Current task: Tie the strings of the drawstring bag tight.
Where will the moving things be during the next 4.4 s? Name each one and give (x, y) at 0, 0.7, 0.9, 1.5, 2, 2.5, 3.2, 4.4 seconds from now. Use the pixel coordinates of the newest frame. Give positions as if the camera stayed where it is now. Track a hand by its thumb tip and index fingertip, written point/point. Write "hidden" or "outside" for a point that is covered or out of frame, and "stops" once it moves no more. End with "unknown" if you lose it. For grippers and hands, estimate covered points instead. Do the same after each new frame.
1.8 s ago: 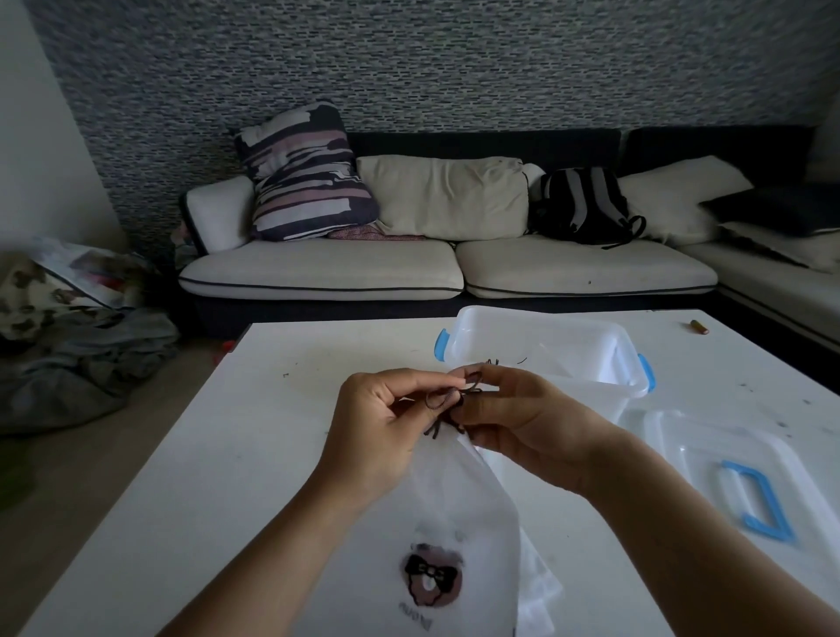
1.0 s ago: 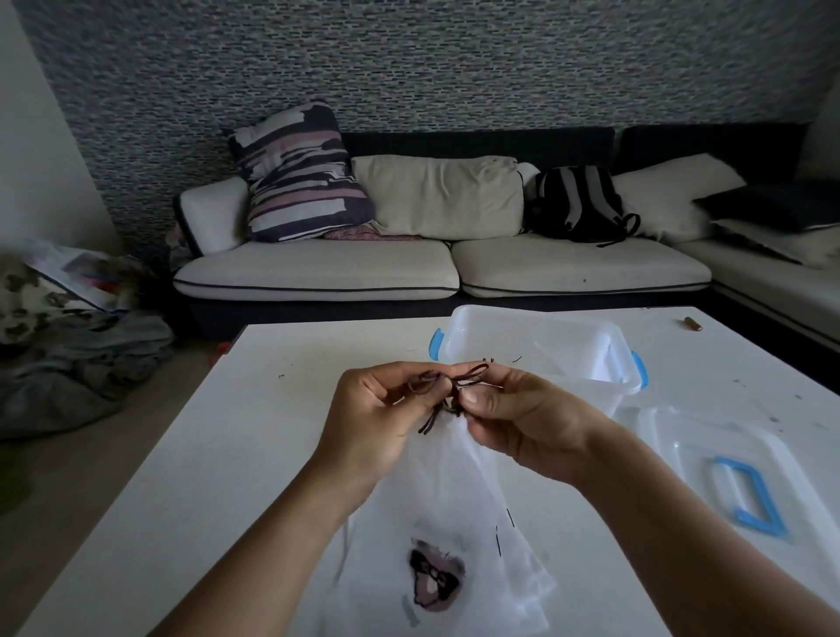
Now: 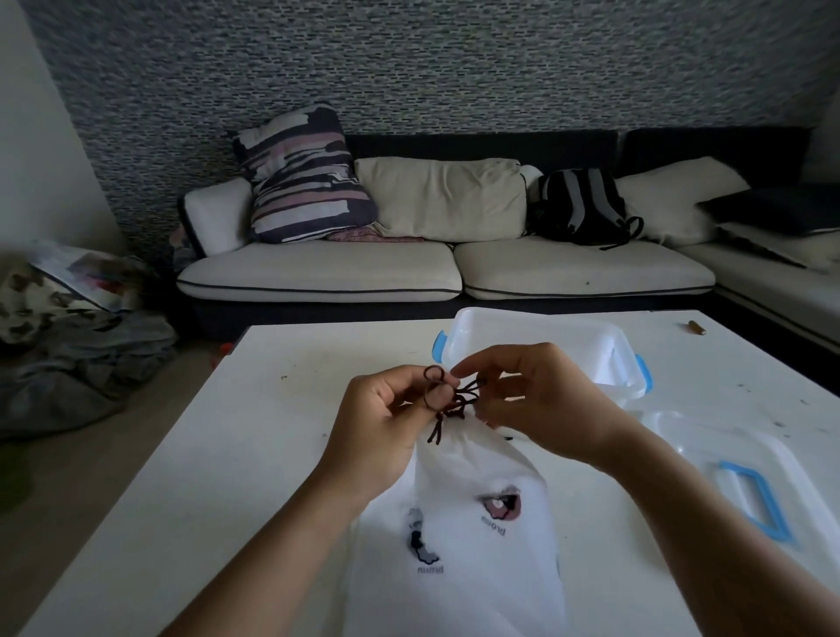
white drawstring bag with pink bear print: (493, 508) (502, 523) (502, 525) (517, 538) (481, 524) (464, 519) (468, 497) (499, 556)
left hand: (447, 390)/(454, 382) (440, 394)/(458, 388) (451, 390)/(461, 397) (454, 388)/(466, 390) (442, 389)/(452, 387) (441, 392)/(452, 390) (441, 388)/(452, 381) (460, 397)/(468, 397)
right hand: (482, 408)/(455, 381) (443, 403)/(449, 397) (448, 384)/(453, 389) (467, 359)/(444, 365) (474, 372)/(475, 383) (456, 394)/(444, 407) (443, 413)/(449, 403) (461, 415)/(456, 423)

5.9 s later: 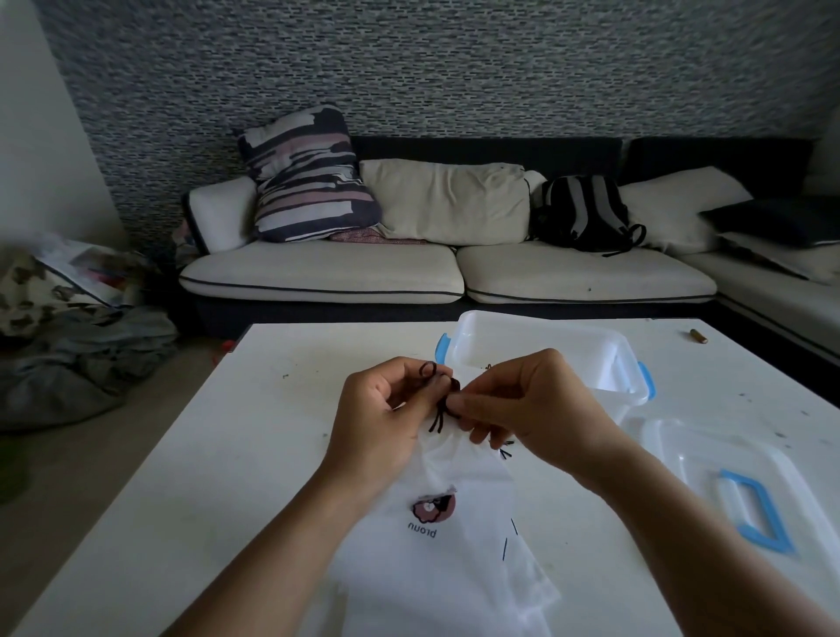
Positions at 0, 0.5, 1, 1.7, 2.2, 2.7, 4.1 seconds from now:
white drawstring bag with pink bear print: (436, 506) (447, 512) (457, 522) (457, 550) (477, 538) (516, 513) (476, 532)
left hand: (443, 380)/(447, 380) (446, 383)/(452, 379) (455, 396)/(464, 387) (453, 381)/(455, 374) (447, 384)/(452, 377) (446, 380)/(451, 378) (449, 403)/(466, 406)
right hand: (455, 397)/(457, 411) (452, 410)/(474, 392) (455, 410)/(462, 406) (456, 401)/(445, 387) (482, 384)/(461, 362) (482, 357)/(467, 348) (451, 427)/(443, 402)

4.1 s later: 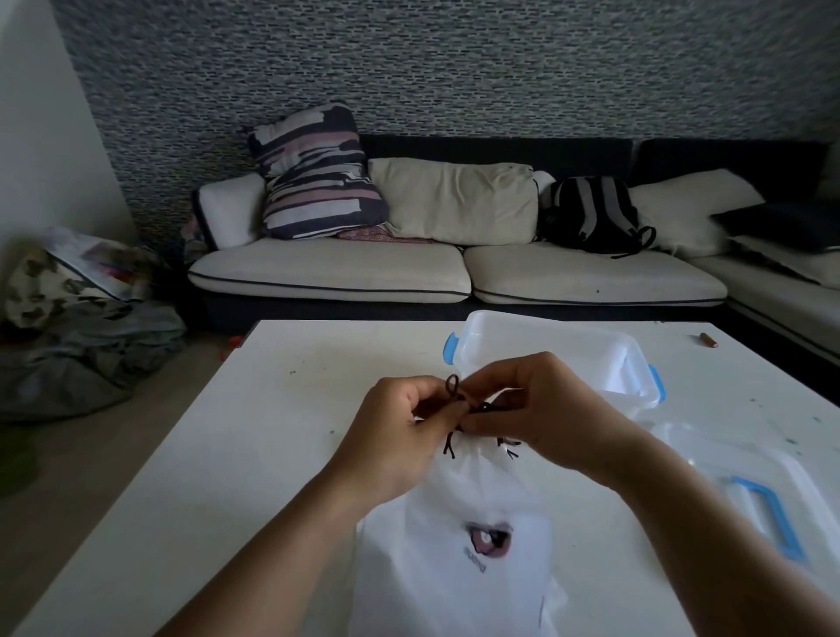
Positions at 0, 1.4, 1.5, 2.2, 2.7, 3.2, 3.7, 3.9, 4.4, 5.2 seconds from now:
white drawstring bag with pink bear print: (486, 532) (482, 545) (465, 535) (505, 529) (455, 528) (471, 536) (447, 541) (435, 532) (430, 529) (447, 506)
left hand: (460, 402)/(477, 405) (452, 391)/(466, 392) (462, 397)/(470, 393) (460, 411)/(470, 404) (457, 391)/(448, 366) (461, 401)/(468, 384) (467, 398)/(476, 384) (435, 361)/(441, 365) (433, 378)/(402, 356) (467, 417)/(473, 395)
right hand: (462, 426)/(454, 401) (469, 394)/(463, 412) (463, 397)/(465, 416) (474, 393)/(471, 411) (469, 392)/(468, 409) (470, 398)/(466, 411) (469, 405)/(455, 414) (475, 388)/(470, 398) (468, 401)/(458, 414) (471, 409)/(475, 428)

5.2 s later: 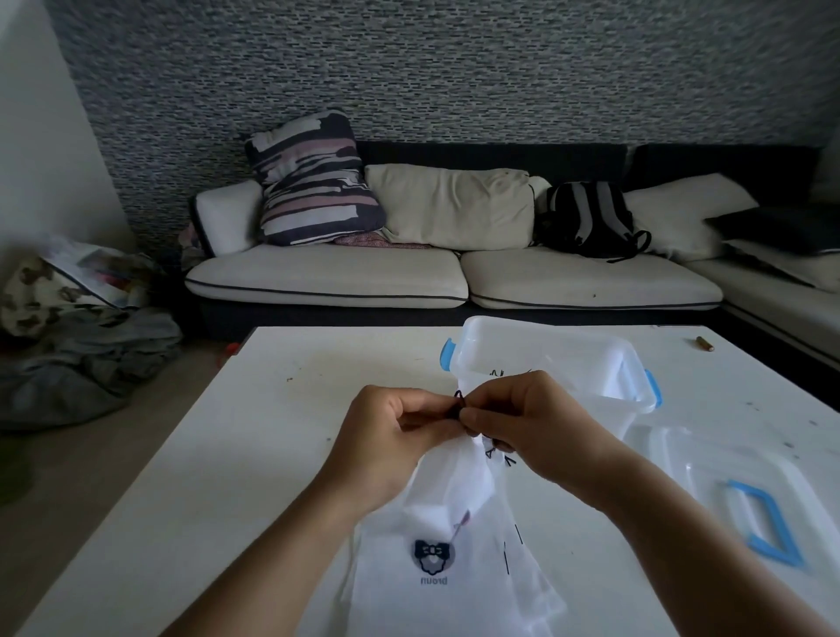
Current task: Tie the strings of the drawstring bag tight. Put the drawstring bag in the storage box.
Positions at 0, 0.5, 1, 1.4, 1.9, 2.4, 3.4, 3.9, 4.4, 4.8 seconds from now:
white drawstring bag with pink bear print: (444, 515) (472, 532) (491, 523) (511, 531) (443, 510) (441, 491) (529, 332) hidden hidden hidden
white drawstring bag with dark bear print: (432, 557) (432, 557) (432, 557) (432, 557) (432, 557) (432, 557) (432, 557) (432, 557) (456, 581) (434, 537)
left hand: (462, 424)/(469, 402) (452, 413)/(458, 410) (452, 403)/(477, 416) (459, 432)/(459, 418) (416, 414)/(428, 405) (408, 390)/(420, 386) (448, 373)/(439, 369) (403, 485)/(367, 431) (390, 473)/(389, 470) (378, 409)/(363, 405)
right hand: (467, 416)/(470, 436) (464, 407)/(463, 408) (463, 405)/(448, 406) (474, 406)/(468, 426) (475, 397)/(468, 387) (503, 397)/(496, 370) (558, 328)/(537, 304) (509, 374)/(534, 372) (451, 476)/(450, 448) (463, 433)/(474, 434)

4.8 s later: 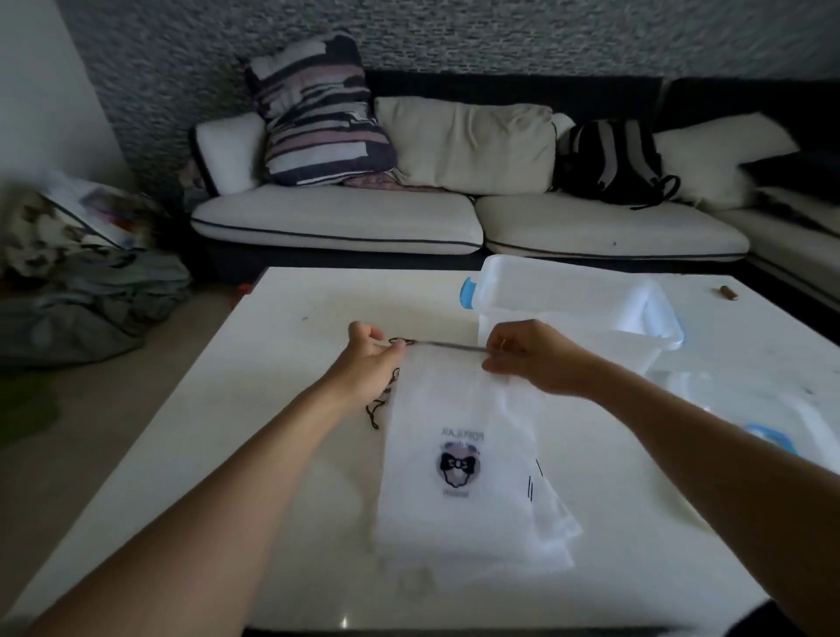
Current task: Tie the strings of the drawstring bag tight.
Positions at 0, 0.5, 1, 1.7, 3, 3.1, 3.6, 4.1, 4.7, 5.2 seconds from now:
white drawstring bag with dark bear print: (458, 462) (473, 445) (447, 453) (478, 405) (487, 434) (489, 436) (488, 449) (492, 453) (475, 464) (501, 459)
left hand: (401, 342)/(384, 339) (413, 308)/(431, 317) (384, 323)/(387, 314) (344, 293)/(356, 320) (468, 314)/(502, 307) (473, 312)/(509, 314) (507, 320)/(513, 346) (478, 312)/(515, 336) (441, 276)/(475, 298) (474, 290)/(511, 315)
right hand: (487, 367)/(499, 368) (540, 341)/(539, 330) (568, 366)/(556, 370) (590, 314)/(594, 305) (521, 296)/(496, 286) (530, 288)/(509, 280) (499, 302)/(494, 324) (507, 305)/(504, 313) (515, 288)/(504, 346) (503, 307)/(486, 320)

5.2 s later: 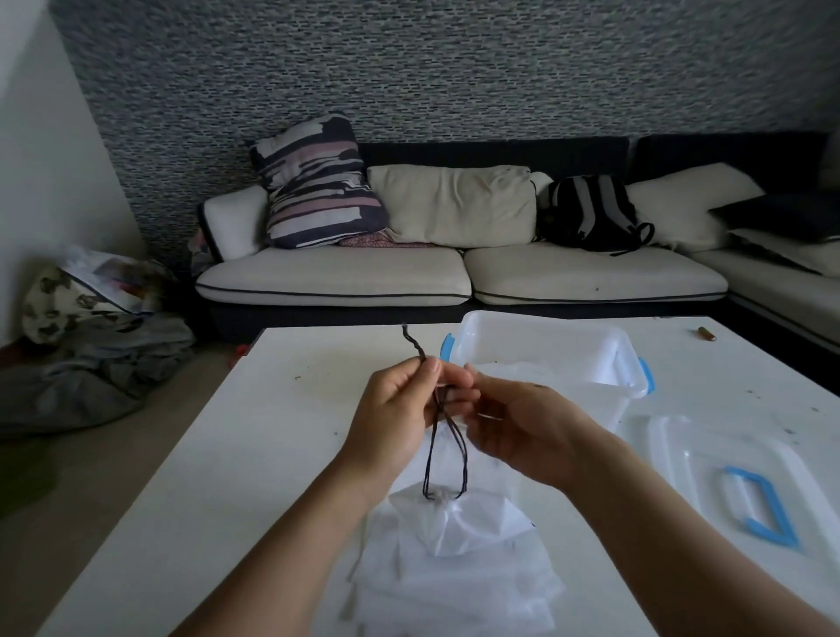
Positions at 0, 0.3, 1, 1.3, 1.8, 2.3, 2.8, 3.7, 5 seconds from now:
white drawstring bag with dark bear print: (459, 519) (460, 517) (445, 484) (440, 503) (459, 521) (450, 490) (469, 528) (482, 516) (460, 518)
left hand: (432, 360)/(465, 381) (431, 362)/(466, 382) (338, 341)/(351, 364) (393, 377)/(348, 335) (431, 435)/(413, 456) (433, 393)/(418, 432) (435, 397)/(451, 423) (441, 393)/(453, 421) (447, 394)/(457, 413)
right hand: (460, 372)/(447, 384) (461, 354)/(448, 401) (472, 386)/(502, 395) (463, 425)/(491, 445) (475, 436)/(477, 444) (481, 407)/(480, 412) (469, 405)/(473, 426) (455, 400)/(462, 402) (482, 401)/(488, 419)

